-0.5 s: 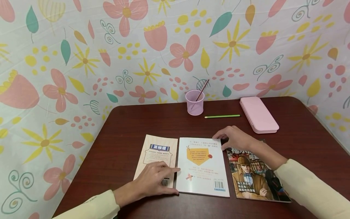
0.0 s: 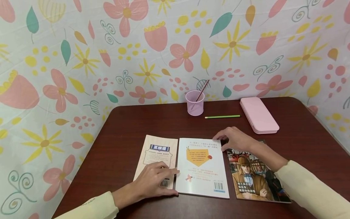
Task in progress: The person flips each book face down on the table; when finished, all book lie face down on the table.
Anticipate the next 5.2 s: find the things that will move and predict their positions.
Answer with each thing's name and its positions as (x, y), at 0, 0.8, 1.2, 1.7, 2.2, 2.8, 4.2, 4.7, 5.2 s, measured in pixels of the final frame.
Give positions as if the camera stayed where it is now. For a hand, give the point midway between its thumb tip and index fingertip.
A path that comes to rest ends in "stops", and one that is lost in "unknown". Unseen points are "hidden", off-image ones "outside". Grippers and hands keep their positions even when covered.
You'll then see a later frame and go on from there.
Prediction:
left hand: (184, 183) (178, 167) (172, 162) (169, 162) (169, 163) (170, 163) (170, 153) (188, 146) (213, 150)
right hand: (221, 145) (213, 151) (207, 159) (205, 167) unknown

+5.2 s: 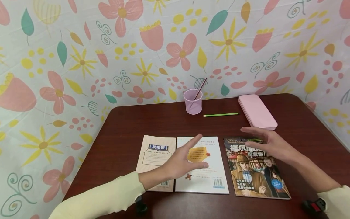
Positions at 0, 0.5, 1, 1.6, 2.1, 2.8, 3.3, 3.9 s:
left hand: (211, 148) (229, 164) (236, 177) (241, 181) (241, 178) (242, 171) stops
right hand: (249, 136) (258, 137) (261, 141) (261, 143) (262, 143) (261, 143) (262, 143) (262, 140)

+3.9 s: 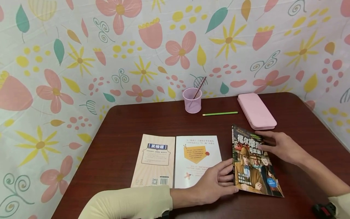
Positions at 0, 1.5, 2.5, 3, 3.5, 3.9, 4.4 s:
black Sherlock Holmes book: (254, 161) (249, 147) (252, 138) (246, 140) (242, 142) (240, 149) (239, 155)
left hand: (242, 173) (229, 159) (219, 154) (214, 148) (212, 149) (214, 156) (215, 164)
right hand: (261, 139) (283, 126) (285, 121) (281, 121) (276, 124) (268, 131) (265, 137)

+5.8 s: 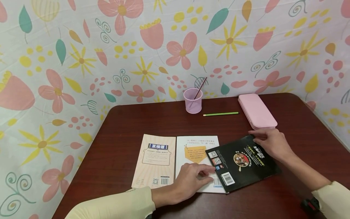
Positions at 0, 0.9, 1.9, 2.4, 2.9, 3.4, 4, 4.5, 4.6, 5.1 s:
left hand: (221, 175) (221, 168) (217, 154) (218, 156) (219, 157) (218, 163) (221, 170) (225, 175) (226, 175) (230, 177)
right hand: (257, 136) (256, 138) (269, 157) (271, 159) (270, 159) (268, 155) (265, 147) (263, 144) stops

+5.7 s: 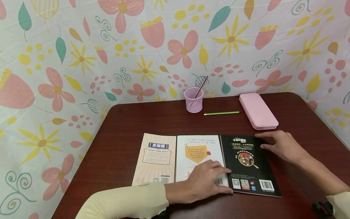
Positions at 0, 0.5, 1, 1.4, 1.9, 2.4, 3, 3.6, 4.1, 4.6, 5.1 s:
left hand: (238, 182) (240, 181) (242, 182) (241, 182) (240, 180) (224, 166) (199, 153) (179, 154) (173, 157) (173, 158) unknown
right hand: (263, 141) (263, 140) (263, 139) (262, 140) (258, 142) (253, 144) (243, 150) (241, 157) (242, 160) (242, 162) (240, 162)

